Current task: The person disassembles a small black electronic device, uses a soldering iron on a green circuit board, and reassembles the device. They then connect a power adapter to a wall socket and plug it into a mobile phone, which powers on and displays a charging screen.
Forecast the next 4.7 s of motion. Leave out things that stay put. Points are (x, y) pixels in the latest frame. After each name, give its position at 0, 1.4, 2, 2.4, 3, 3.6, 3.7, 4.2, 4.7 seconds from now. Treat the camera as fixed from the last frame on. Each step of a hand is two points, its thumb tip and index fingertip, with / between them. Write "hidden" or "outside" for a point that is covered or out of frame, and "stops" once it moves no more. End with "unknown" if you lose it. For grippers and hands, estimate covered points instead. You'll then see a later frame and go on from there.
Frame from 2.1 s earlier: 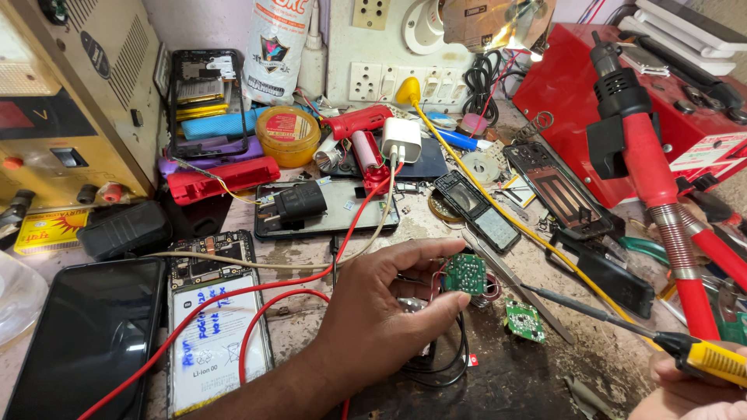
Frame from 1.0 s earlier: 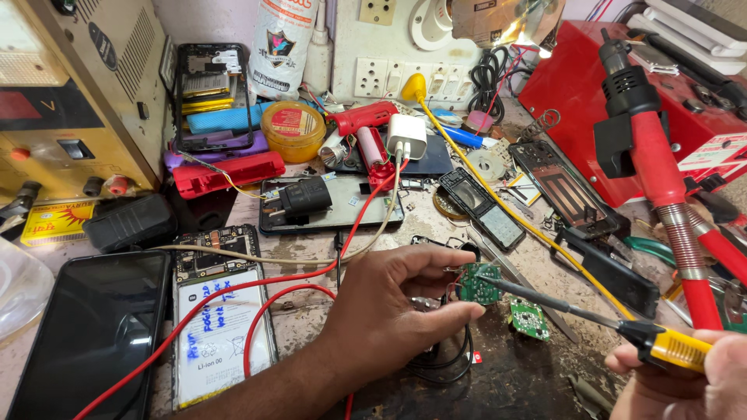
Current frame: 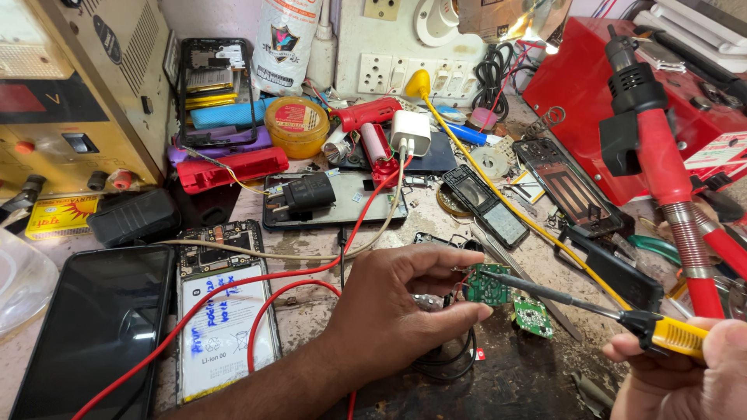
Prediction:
right hand: (726, 350)/(686, 346) (724, 337)/(674, 347) (728, 336)/(662, 343) (731, 338)/(657, 345) (725, 333)/(669, 345) (729, 342)/(673, 351) (729, 337)/(668, 348) (729, 334)/(674, 351) (720, 334)/(687, 340)

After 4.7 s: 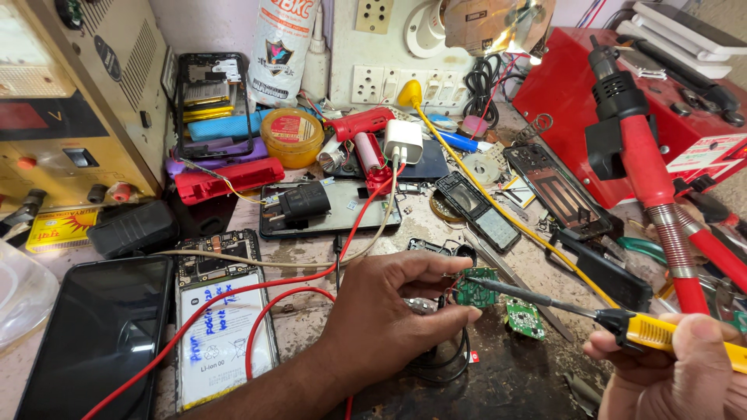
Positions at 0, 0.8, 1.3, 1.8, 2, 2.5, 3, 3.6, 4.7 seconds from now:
yellow-handled soldering iron: (630, 328) (654, 115) (641, 90) (589, 143) stops
green charger circuit board: (476, 287) (453, 256) (448, 249) (440, 230) (430, 213) (386, 193) (422, 198) (450, 174) (431, 197)
thin black charger cable: (451, 365) (451, 365) (451, 365) (451, 365) (451, 365) (414, 353) (418, 365) (417, 353) (404, 338)
left hand: (471, 319)/(466, 264) (452, 281)/(443, 235) (447, 277)/(441, 230) (440, 257)/(432, 216) (418, 237)/(419, 218) (350, 199)/(407, 218) (396, 207)/(444, 233) (447, 241)/(445, 220) (318, 232)/(310, 179)
right hand: (702, 331)/(672, 338) (665, 100)/(671, 104) (626, 86)/(639, 89) (518, 206)/(567, 150) (517, 200)/(529, 181) (522, 208)/(522, 204) (454, 213)/(437, 186) (475, 178)/(455, 157) (456, 182)/(427, 171)

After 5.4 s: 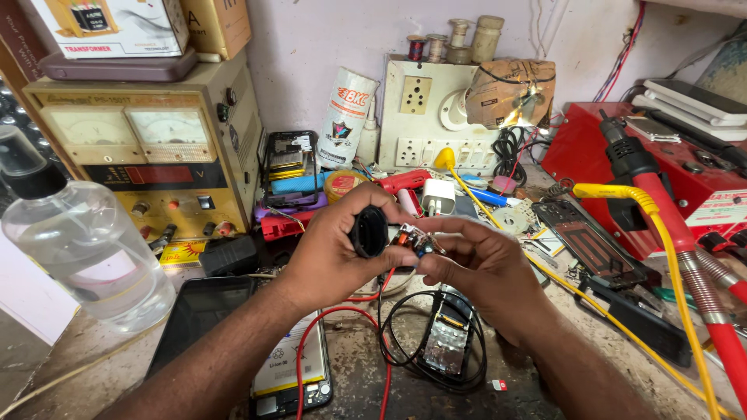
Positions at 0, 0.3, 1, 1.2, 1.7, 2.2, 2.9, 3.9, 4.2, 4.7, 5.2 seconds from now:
green charger circuit board: (414, 240) (413, 236) (415, 233) (421, 233) (424, 230) (429, 228) (396, 252) (386, 255) (388, 255) (389, 256) (392, 262)
black charger housing with plug pins: (368, 232) (366, 231) (364, 229) (362, 227) (355, 220) (357, 218) (381, 250) (380, 255) (382, 256) (385, 256) (390, 261)
left hand: (413, 261)/(396, 222) (413, 257)/(406, 204) (410, 256)/(402, 208) (408, 256)/(401, 208) (404, 237)/(397, 198) (406, 240)/(380, 209) (402, 274)/(410, 231) (411, 263)/(405, 235) (405, 263)/(407, 234) (412, 263)/(406, 235) (415, 281)/(431, 232)
right hand: (425, 264)/(420, 230) (437, 253)/(429, 233) (438, 252)/(431, 224) (447, 241)/(435, 221) (436, 255)/(434, 216) (433, 257)/(442, 208) (406, 280)/(405, 224) (401, 272)/(407, 244) (402, 269)/(409, 244) (400, 266)/(405, 247) (398, 267)/(418, 214)

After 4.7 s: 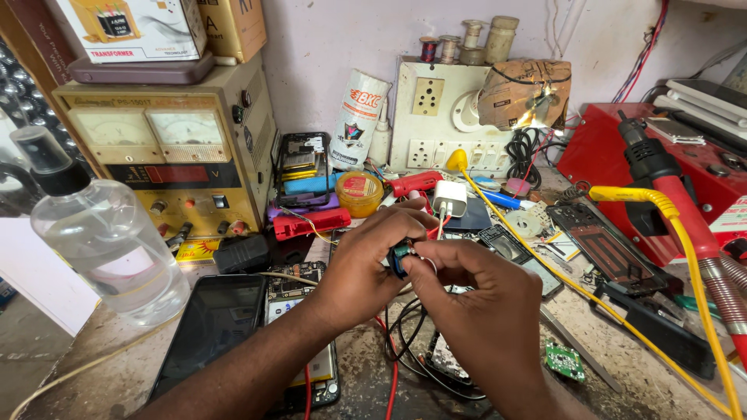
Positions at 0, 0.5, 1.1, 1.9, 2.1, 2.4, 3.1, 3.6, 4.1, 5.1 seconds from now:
green charger circuit board: (402, 258) (404, 264) (407, 263) (447, 233) (448, 234) (446, 233) (436, 239) (407, 220) (399, 221) (410, 229)
black charger housing with plug pins: (397, 258) (402, 263) (405, 263) (446, 233) (447, 233) (443, 233) (433, 238) (401, 219) (394, 222) (401, 225)
thin black charger cable: (432, 348) (440, 348) (443, 351) (452, 341) (452, 343) (449, 343) (447, 349) (445, 347) (448, 346) (454, 344)
left hand: (425, 265)/(419, 237) (427, 283)/(444, 235) (436, 292)/(449, 232) (436, 267)/(442, 212) (435, 269)/(441, 215) (427, 268)/(438, 216) (425, 260)/(437, 221) (411, 239)/(420, 195) (410, 233)/(417, 207) (407, 226)/(421, 221)
right hand: (413, 268)/(418, 249) (410, 268)/(431, 216) (423, 264)/(420, 227) (463, 227)/(456, 215) (463, 226)/(454, 218) (459, 226)/(448, 220) (446, 241)/(433, 222) (418, 272)/(435, 230) (436, 252)/(433, 212) (437, 252)/(420, 225)

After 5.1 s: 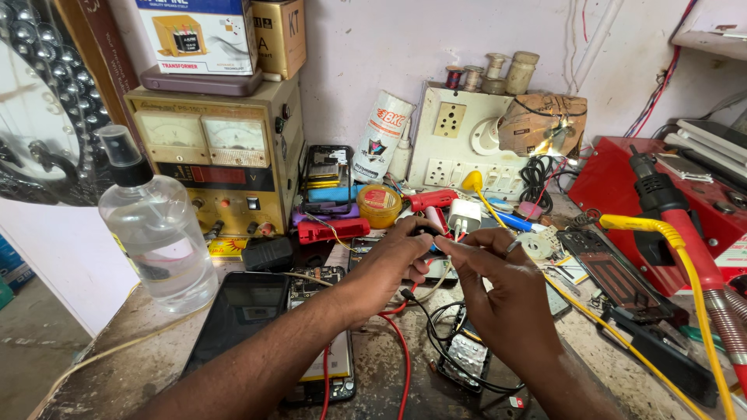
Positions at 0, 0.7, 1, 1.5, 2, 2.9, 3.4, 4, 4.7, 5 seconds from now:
black charger housing with plug pins: (420, 236) (419, 240) (415, 237) (420, 236) (423, 239) (422, 241) (419, 244) (403, 228) (424, 255) (434, 262)
black charger end cap: hidden hidden hidden hidden hidden hidden hidden (520, 324) (514, 269) (511, 243)
thin black charger cable: (467, 346) (469, 347) (470, 345) (472, 341) (472, 340) (474, 340) (471, 340) (482, 345) (473, 339) (473, 337)
left hand: (427, 237)/(438, 233) (435, 246)/(436, 241) (432, 235)/(437, 238) (436, 233)/(443, 238) (436, 234)/(444, 238) (438, 249)/(443, 238) (437, 246)/(441, 238) (427, 240)/(422, 234) (456, 267)/(451, 261) (458, 279)/(462, 270)
right hand: (454, 261)/(440, 236) (448, 271)/(440, 249) (453, 269)/(453, 250) (460, 266)/(463, 248) (462, 261)/(462, 246) (456, 266)/(457, 255) (456, 260)/(452, 253) (581, 260)/(574, 246) (513, 307)/(511, 303) (521, 251)/(512, 214)

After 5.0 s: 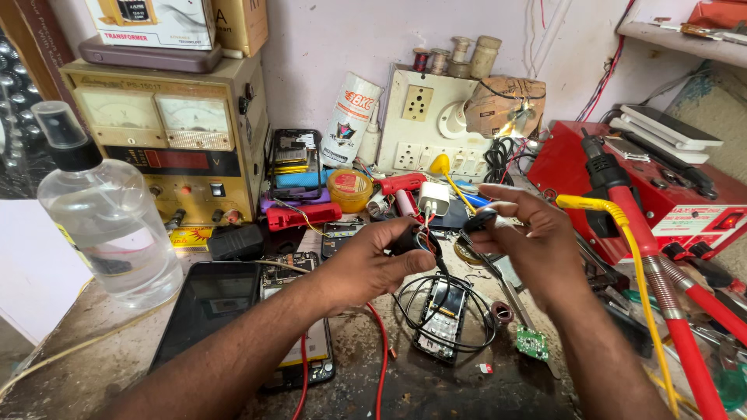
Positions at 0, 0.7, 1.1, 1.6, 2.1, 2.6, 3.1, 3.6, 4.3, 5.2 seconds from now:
black charger housing with plug pins: (407, 241) (402, 238) (403, 240) (401, 243) (409, 242) (415, 241) (414, 240) (415, 244) (416, 257) (406, 254)
black charger end cap: (480, 220) (426, 227) (429, 234) (434, 227) (438, 228) (437, 232) (437, 236) (437, 240) (436, 255) (424, 261)
left hand: (432, 257)/(434, 248) (431, 261)/(431, 240) (425, 267)/(425, 239) (427, 269)/(423, 244) (439, 267)/(426, 256) (443, 266)/(420, 262) (441, 264)/(427, 247) (439, 271)/(428, 247) (416, 223)/(422, 258) (428, 244)/(418, 254)
right hand: (489, 228)/(481, 193) (436, 249)/(446, 237) (435, 256)/(436, 228) (451, 240)/(445, 220) (462, 229)/(445, 219) (452, 236)/(441, 224) (448, 249)/(442, 226) (449, 258)/(442, 234) (447, 260)/(437, 240) (432, 268)/(423, 236)

